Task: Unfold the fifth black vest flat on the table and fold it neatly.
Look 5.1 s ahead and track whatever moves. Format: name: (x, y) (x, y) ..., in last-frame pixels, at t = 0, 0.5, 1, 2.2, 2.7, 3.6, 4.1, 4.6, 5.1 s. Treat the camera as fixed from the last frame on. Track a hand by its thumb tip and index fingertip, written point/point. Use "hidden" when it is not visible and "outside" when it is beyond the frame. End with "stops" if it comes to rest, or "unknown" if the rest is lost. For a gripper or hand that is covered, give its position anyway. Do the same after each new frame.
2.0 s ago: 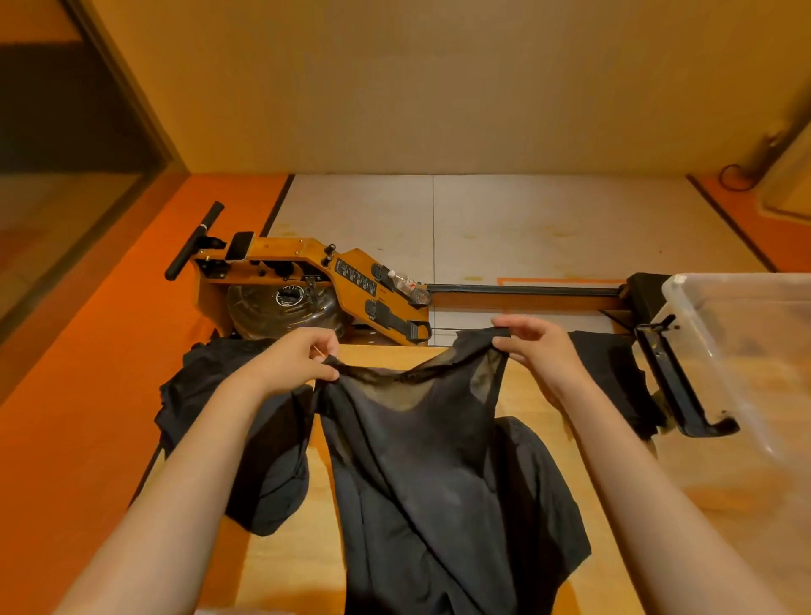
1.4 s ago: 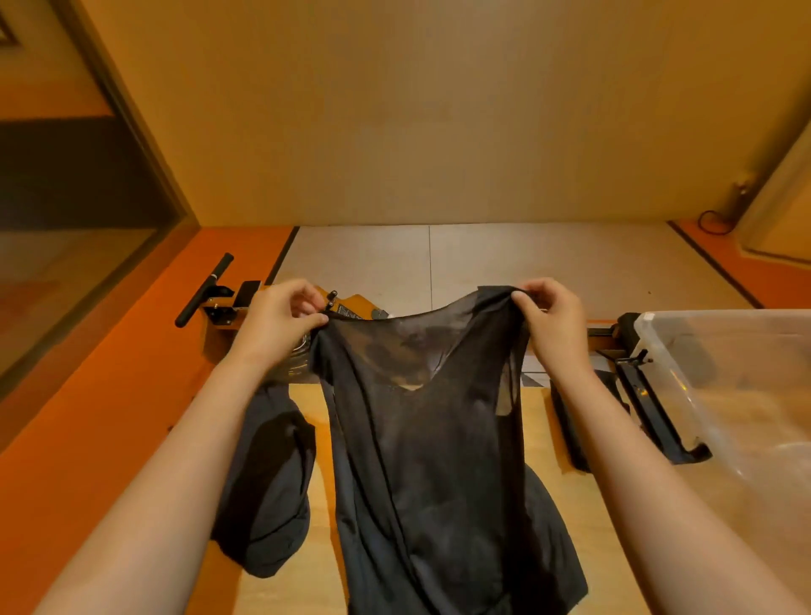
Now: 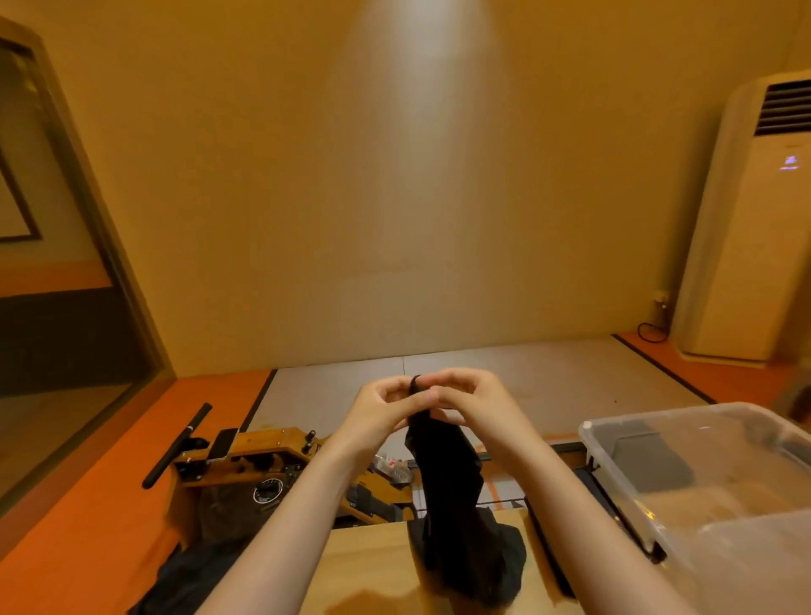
black V-neck vest: (454, 507) (423, 512) (404, 499) (449, 441) (475, 480) (614, 534) (482, 546) outside outside
left hand: (438, 393)/(440, 387) (390, 390)/(390, 402) (360, 362)/(370, 356) (311, 210)/(314, 208) (328, 237)/(331, 233) (387, 251)/(360, 230) (380, 368)/(381, 373) (371, 465)/(371, 468) (389, 488)/(376, 466)
right hand: (428, 388)/(414, 385) (398, 425)/(382, 421) (428, 365)/(425, 372) (542, 197)/(533, 184) (556, 224)/(551, 216) (698, 179)/(678, 187) (512, 364)/(516, 373) (483, 437)/(483, 441) (458, 484)/(461, 466)

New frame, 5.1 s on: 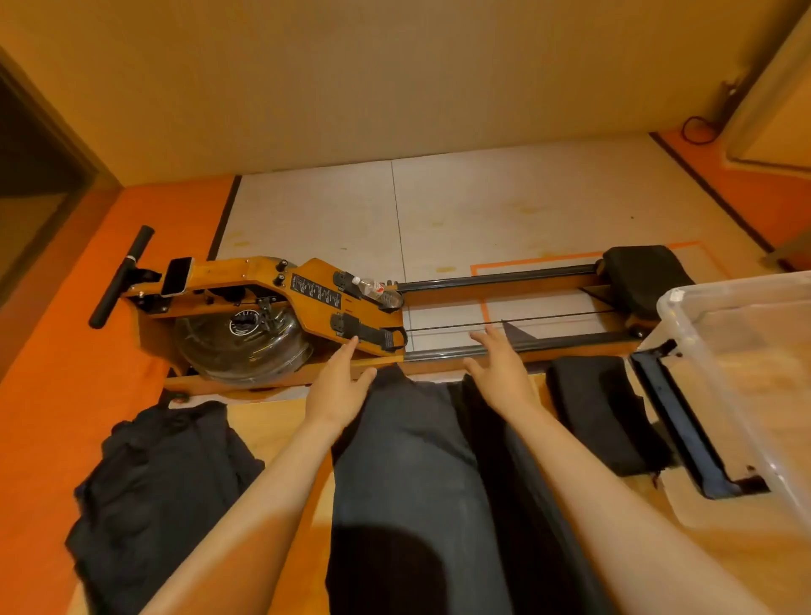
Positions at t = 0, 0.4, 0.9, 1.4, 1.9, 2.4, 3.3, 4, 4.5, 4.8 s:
black V-neck vest: (437, 520) (448, 568) (466, 574) (404, 507) (405, 511) (408, 527) (408, 534) (415, 541) (414, 553) (415, 549)
left hand: (372, 366)/(354, 334) (400, 519)/(368, 468) outside/(391, 593) (355, 546)/(336, 496) (320, 597)/(290, 578) outside outside outside outside outside
right hand: (466, 361)/(469, 335) (467, 477)/(468, 434) outside/(522, 585) (451, 518)/(455, 485) (484, 611)/(486, 553) outside (587, 610)/(595, 612) outside outside outside

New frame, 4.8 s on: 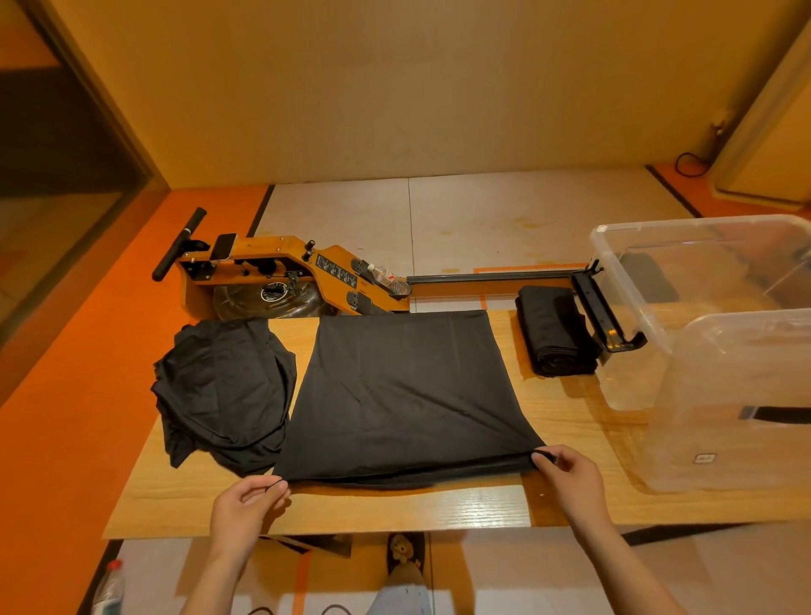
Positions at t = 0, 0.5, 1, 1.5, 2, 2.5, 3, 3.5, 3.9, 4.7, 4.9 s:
black V-neck vest: (405, 387) (406, 382) (405, 382) (403, 378) (400, 345) (401, 279) (417, 190) (410, 149) (385, 90) (395, 261) (400, 348)
left hand: (284, 486)/(282, 482) (273, 475)/(274, 477) (286, 482)/(275, 479) (255, 458)/(260, 450) (227, 378)/(233, 367) (166, 221)/(180, 206) outside outside outside (175, 268)/(168, 252) (209, 397)/(207, 390)
right hand: (533, 457)/(529, 453) (540, 450)/(538, 449) (544, 455)/(541, 446) (560, 446)/(554, 434) (576, 350)/(566, 336) (640, 177)/(622, 161) outside outside outside (609, 234)/(599, 218) (602, 358)/(585, 349)

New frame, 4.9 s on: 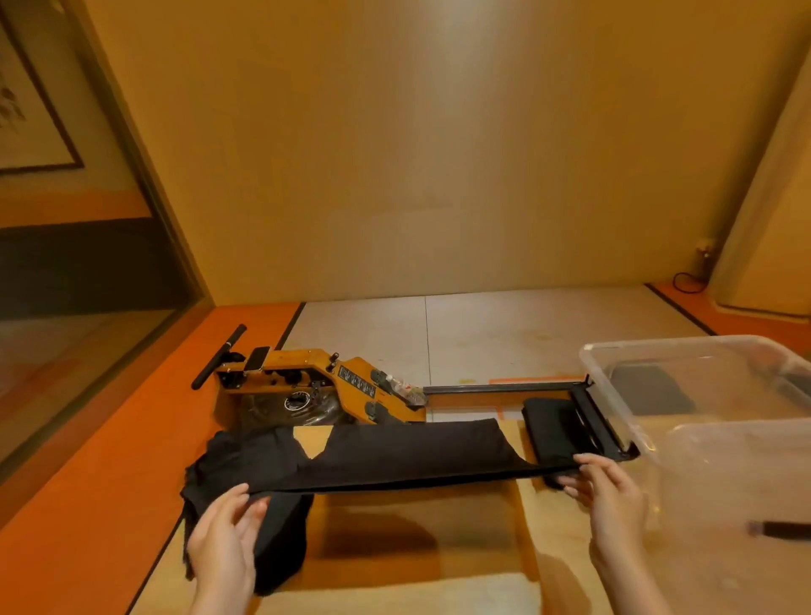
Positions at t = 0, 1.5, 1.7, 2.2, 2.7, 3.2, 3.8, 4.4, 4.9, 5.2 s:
black V-neck vest: (412, 453) outside outside outside outside outside outside (419, 538) stops
left hand: (246, 495)/(247, 487) outside outside outside outside outside outside (309, 484)/(314, 481) (365, 437)/(365, 435) (371, 438)/(371, 437)
right hand: (592, 466)/(575, 457) outside outside outside outside outside outside (525, 477)/(522, 480) (479, 450)/(476, 437) (477, 437)/(479, 431)

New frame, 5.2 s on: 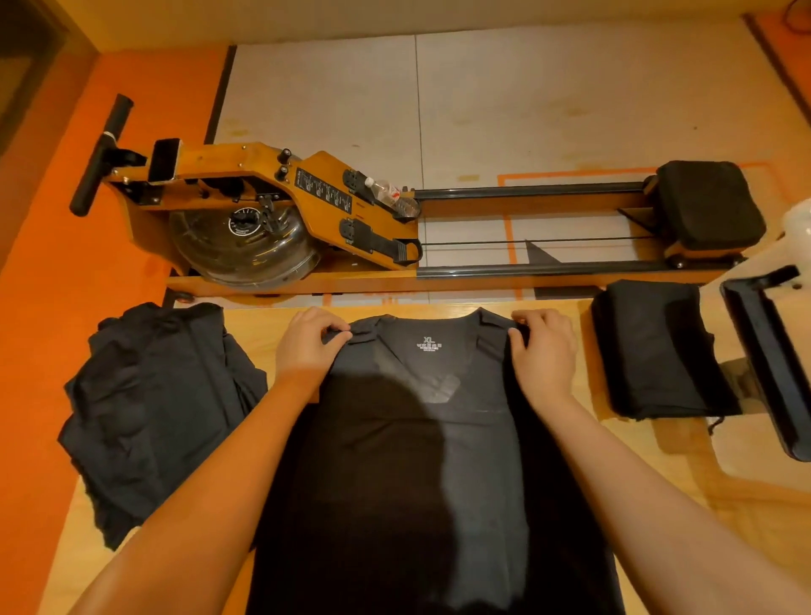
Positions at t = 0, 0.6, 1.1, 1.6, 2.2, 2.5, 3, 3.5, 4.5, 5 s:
black V-neck vest: (431, 476) (429, 463) (427, 461) (437, 457) (435, 456) (434, 449) (431, 462) (428, 425) (439, 414) (439, 414)
left hand: (348, 331)/(349, 329) (342, 311)/(345, 311) (340, 293)/(339, 295) (377, 351)/(365, 315) (304, 394)/(302, 362) (304, 405)/(305, 389) (279, 412)/(264, 401) (299, 320)/(293, 313) (390, 433)/(381, 384) (390, 486)/(381, 433)
right hand: (515, 330)/(518, 317) (519, 310)/(517, 312) (500, 318)/(501, 305) (472, 343)/(492, 304) (536, 413)/(553, 371) (561, 414)/(560, 394) (571, 418)/(577, 423) (546, 318)/(543, 303) (439, 440)/(434, 397) (452, 490)/(461, 445)

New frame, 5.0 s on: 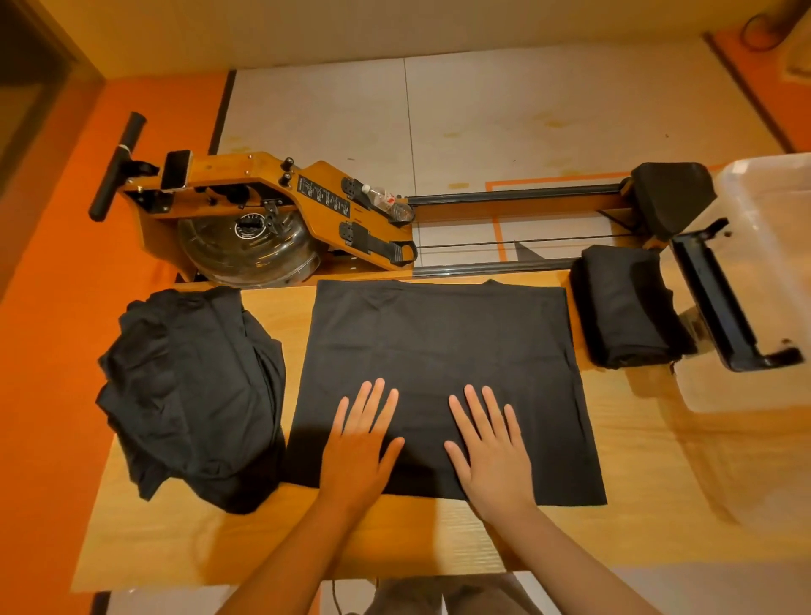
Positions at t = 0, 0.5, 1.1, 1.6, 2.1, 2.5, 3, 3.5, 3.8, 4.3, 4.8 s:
black V-neck vest: (444, 387) (442, 384) (440, 383) (436, 404) (431, 410) (421, 418) (426, 423) (427, 423) (427, 424) (432, 428) (441, 423)
left hand: (397, 435)/(388, 391) (345, 470)/(326, 433) (359, 523)/(334, 470) (367, 594)/(331, 520) (336, 593)/(317, 525) (321, 594)/(317, 523) (300, 602)/(302, 533) outside/(299, 527) outside/(298, 535) (277, 588)/(302, 540) (187, 526)/(212, 509)
right hand: (453, 433)/(459, 399) (522, 489)/(533, 450) (498, 519)/(524, 471) (535, 600)/(549, 509) (565, 586)/(556, 500) (589, 570)/(582, 493) (573, 573)/(597, 499) (606, 567)/(579, 502) (631, 593)/(582, 516) (612, 555)/(591, 525) (759, 474)/(719, 473)

